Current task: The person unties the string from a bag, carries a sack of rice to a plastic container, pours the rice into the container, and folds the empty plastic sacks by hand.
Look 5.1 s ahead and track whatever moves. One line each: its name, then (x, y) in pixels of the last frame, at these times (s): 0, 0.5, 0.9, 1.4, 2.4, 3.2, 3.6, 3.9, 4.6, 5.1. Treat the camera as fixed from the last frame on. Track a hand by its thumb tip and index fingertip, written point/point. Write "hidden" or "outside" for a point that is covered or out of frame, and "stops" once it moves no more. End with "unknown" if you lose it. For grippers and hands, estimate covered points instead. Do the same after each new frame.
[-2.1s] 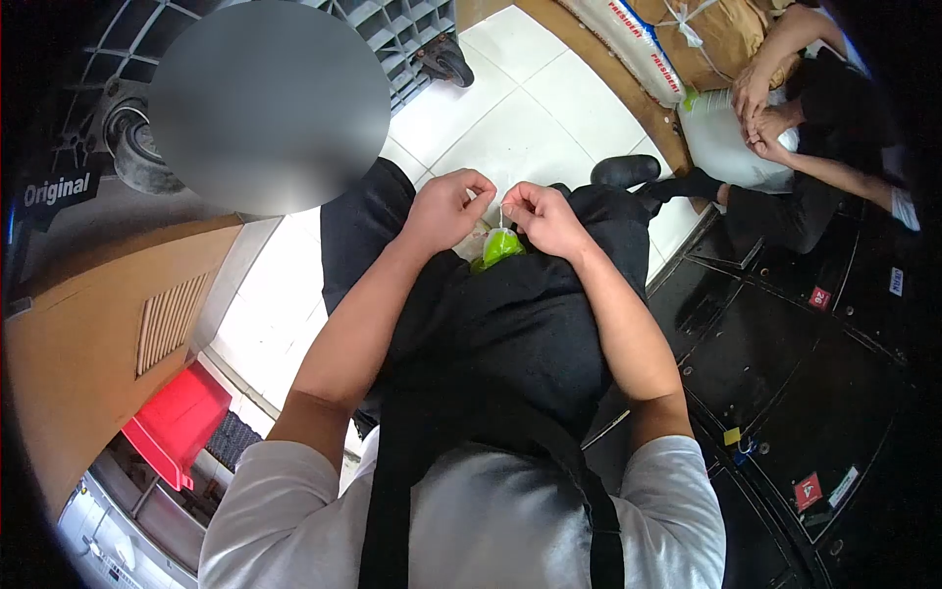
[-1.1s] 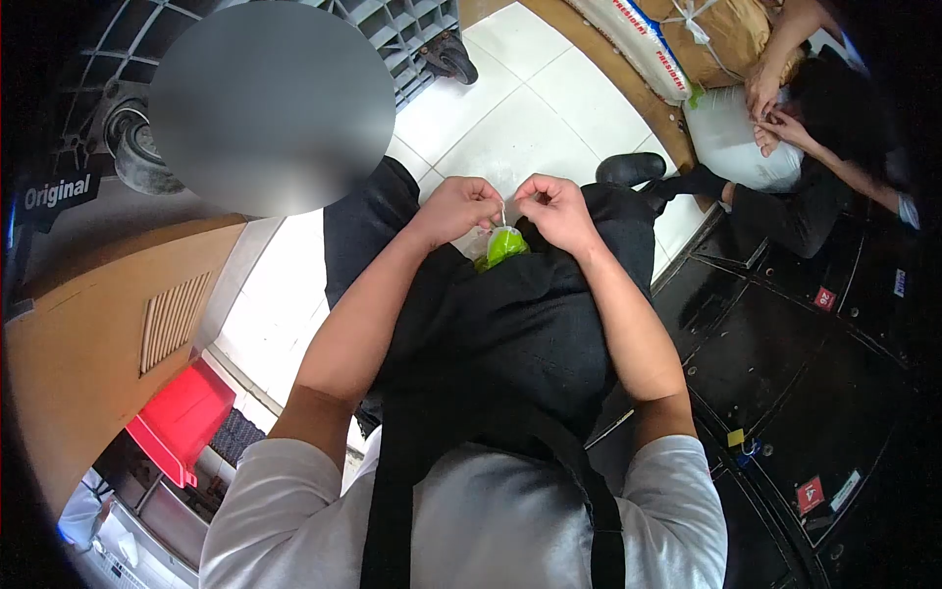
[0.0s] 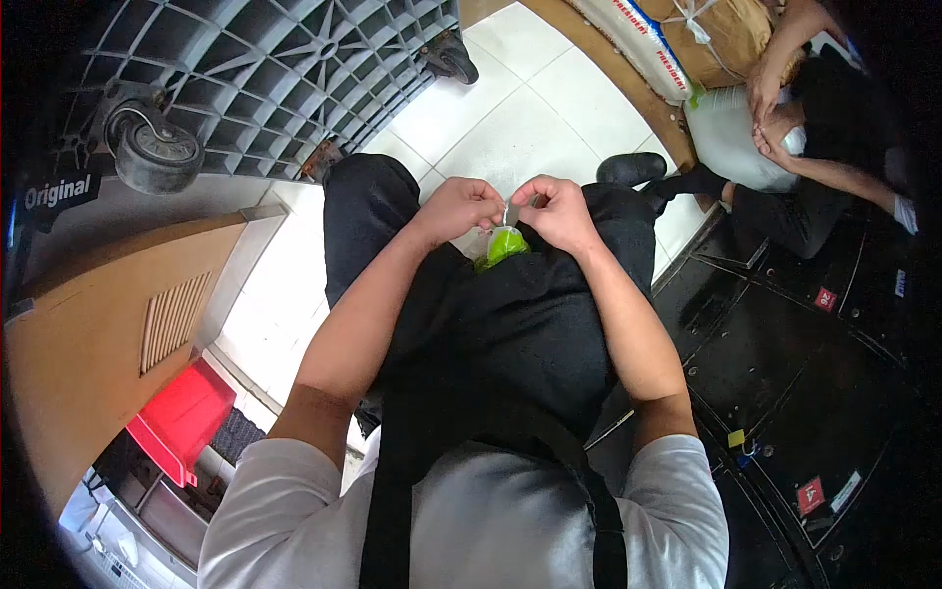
thin white string: (506, 212) (506, 213) (505, 214) (506, 212) (512, 209) (638, 238) (562, 209) (571, 214) (596, 231) (717, 299)
left hand: (498, 209)/(501, 211) (496, 212)/(499, 210) (505, 206)/(503, 206) (501, 202)/(500, 203) (498, 194)/(497, 201) (467, 169)/(470, 175) (501, 182)/(497, 192) (485, 231)/(475, 230) (472, 264)/(467, 260) (503, 259)/(474, 270)
right hand: (520, 210)/(517, 202) (514, 215)/(514, 210) (515, 215)/(515, 212) (517, 215)/(518, 212) (538, 199)/(537, 202) (791, 252)/(781, 255) (531, 256)/(528, 223) (540, 280)/(551, 278) (661, 189)/(658, 203) (839, 301)/(843, 290)

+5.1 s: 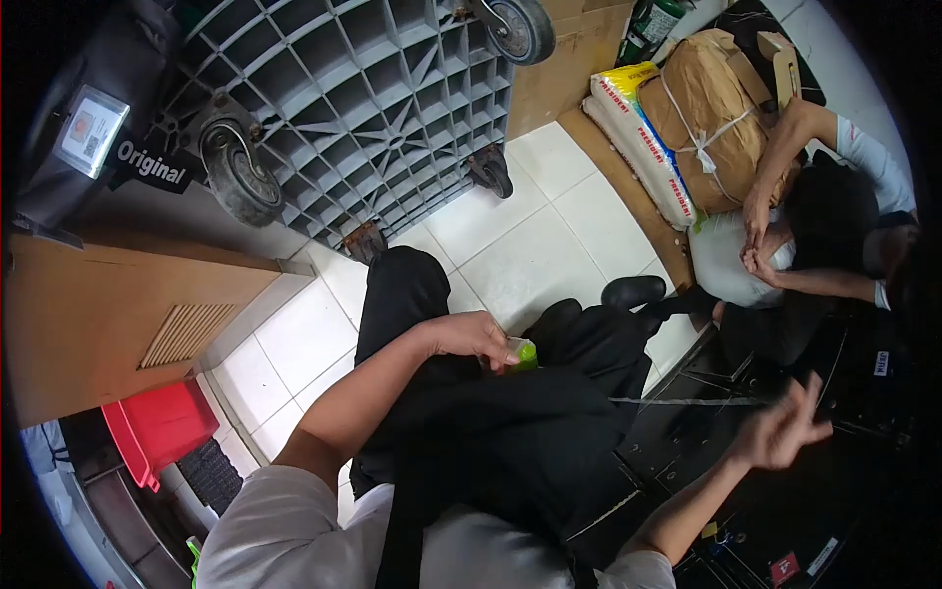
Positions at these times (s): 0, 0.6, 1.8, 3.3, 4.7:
thin white string: (689, 401) (672, 394) hidden (636, 223) (704, 246)
left hand: (517, 360)/(490, 366) (502, 350)/(496, 356) (507, 329)/(494, 339) (502, 330)/(494, 334) (550, 363)/(554, 377)
right hand: (796, 390)/(800, 381) (707, 399)/(677, 402) (604, 303)/(603, 297) (709, 101)/(711, 88) unknown

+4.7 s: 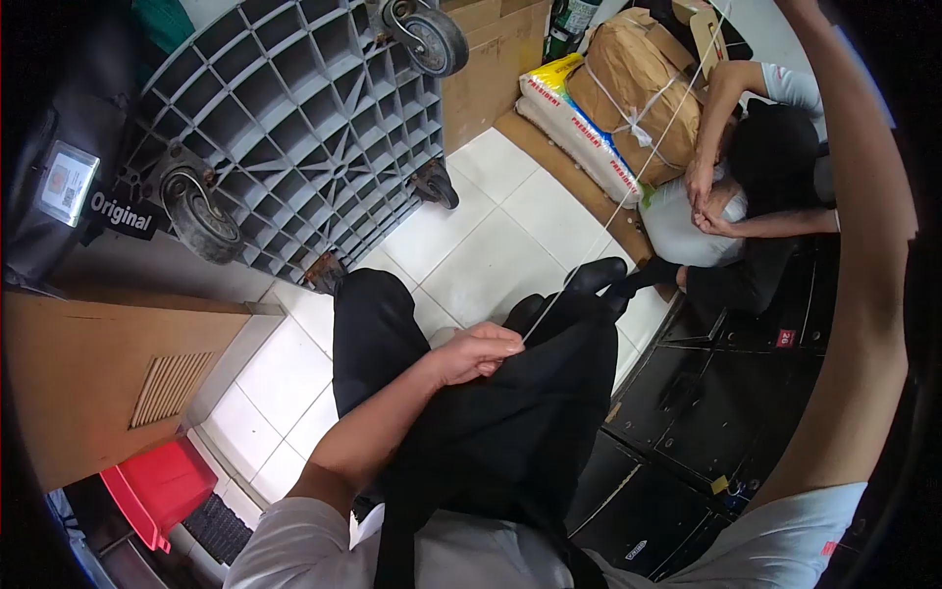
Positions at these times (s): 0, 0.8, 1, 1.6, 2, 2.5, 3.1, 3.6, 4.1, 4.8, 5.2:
thin white string: (626, 199) (454, 281) (462, 277) (529, 220) (548, 168) (458, 295) (502, 228) (434, 294) (463, 228) (485, 284) (455, 293)
left hand: (512, 347)/(519, 360) (461, 256)/(459, 273) (463, 254)/(460, 270) (471, 258)/(476, 269) (502, 287)/(497, 311) (468, 260)/(454, 285) (479, 266)/(480, 285) (446, 248)/(437, 242) (452, 181)/(432, 171) (477, 250)/(503, 271) (453, 260)/(463, 264)

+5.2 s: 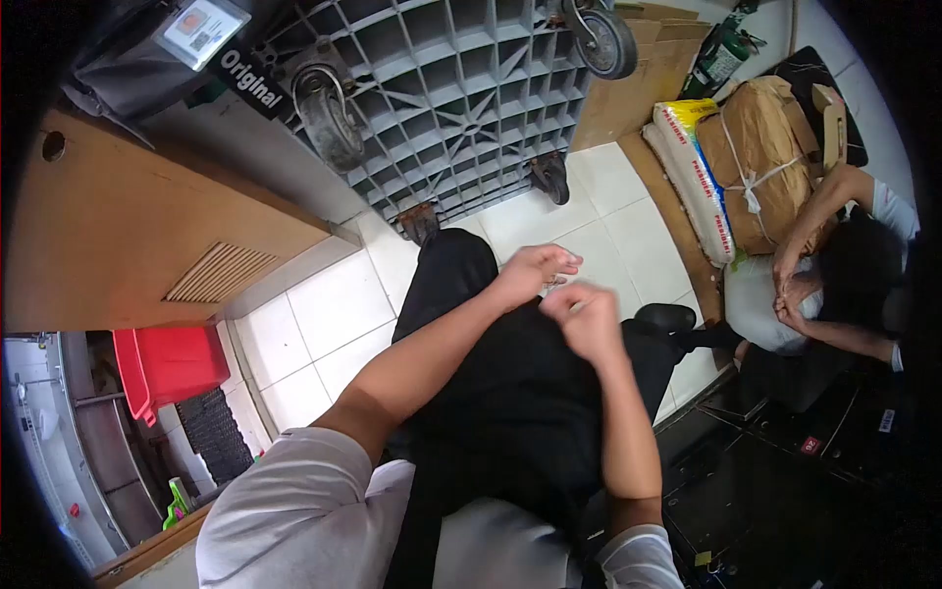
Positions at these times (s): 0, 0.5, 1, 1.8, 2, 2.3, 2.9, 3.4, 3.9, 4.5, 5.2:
thin white string: (556, 283) (546, 266) (567, 275) (564, 276) (552, 277) (580, 273) (576, 269) (584, 280) (580, 279) (569, 291) (565, 294)
left hand: (563, 252)/(570, 259) (551, 237)/(560, 243) (573, 260)/(582, 266) (568, 254)/(570, 265) (570, 255)/(571, 266) (575, 269)/(577, 281) (578, 271)/(572, 279) (574, 265)/(570, 279) (575, 272)/(570, 277) (570, 260)/(579, 269) (579, 261)/(572, 280)
right hand: (556, 303)/(552, 303) (546, 289)/(548, 295) (558, 270)/(560, 259) (563, 286)/(565, 291) (550, 284)/(551, 291) (580, 274)/(574, 277) (579, 265)/(572, 276) (572, 276)/(581, 272) (566, 277)/(573, 272) (571, 266)/(571, 248) (577, 267)/(582, 281)

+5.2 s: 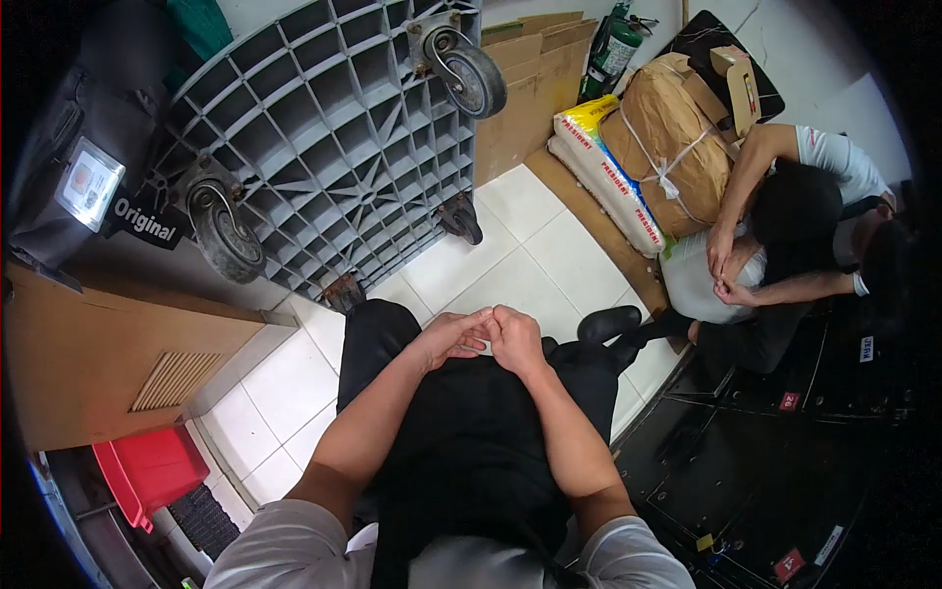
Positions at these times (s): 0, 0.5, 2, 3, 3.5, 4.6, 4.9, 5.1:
green, yellow and blue plastic rice sack: hidden hidden (484, 343) (484, 343) (458, 419) (460, 485) (480, 498) (493, 500)
left hand: (489, 311)/(489, 329) (481, 308)/(487, 317) (478, 333)/(477, 335) (482, 423)/(468, 406) (485, 496)/(473, 492) (484, 570)/(475, 566) outside/(541, 578) (508, 553)/(497, 507)
right hand: (489, 316)/(498, 328) (490, 313)/(490, 313) (470, 336)/(466, 320) (502, 402)/(496, 387) (527, 436)/(542, 410) (480, 549)/(467, 540) (484, 546)/(457, 538) (497, 544)/(472, 537)

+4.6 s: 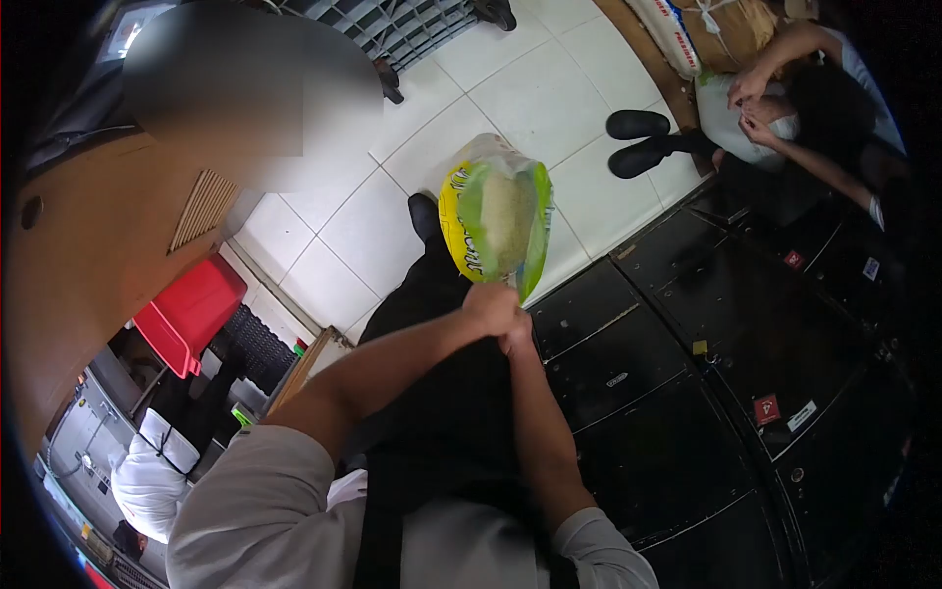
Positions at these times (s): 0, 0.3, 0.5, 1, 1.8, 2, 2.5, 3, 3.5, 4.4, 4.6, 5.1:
green, yellow and blue plastic rice sack: (495, 218) (515, 218) (526, 223) (513, 220) (469, 208) (433, 224) (343, 268) (241, 298) (199, 306) (188, 286) (182, 313) (187, 316)
left hand: (510, 314)/(502, 310) (561, 332)/(561, 319) (535, 285)/(528, 238) (404, 234)/(410, 210) (486, 191)/(464, 201) (434, 210)/(420, 219) (340, 297)/(358, 308) (226, 289)/(247, 290) (205, 323)/(217, 310) (158, 330)/(163, 330) (192, 356)/(200, 352) (217, 383)/(226, 380)
right hand: (505, 302)/(493, 294) (510, 295)/(486, 286) (521, 295)/(500, 287) (514, 291)/(481, 289) (441, 276)/(443, 276) (426, 285)/(430, 284) (423, 312)/(438, 315) (290, 284)/(304, 282) (216, 271)/(226, 262) (186, 266)/(191, 252) (177, 298)/(172, 272) (187, 297)/(175, 295)

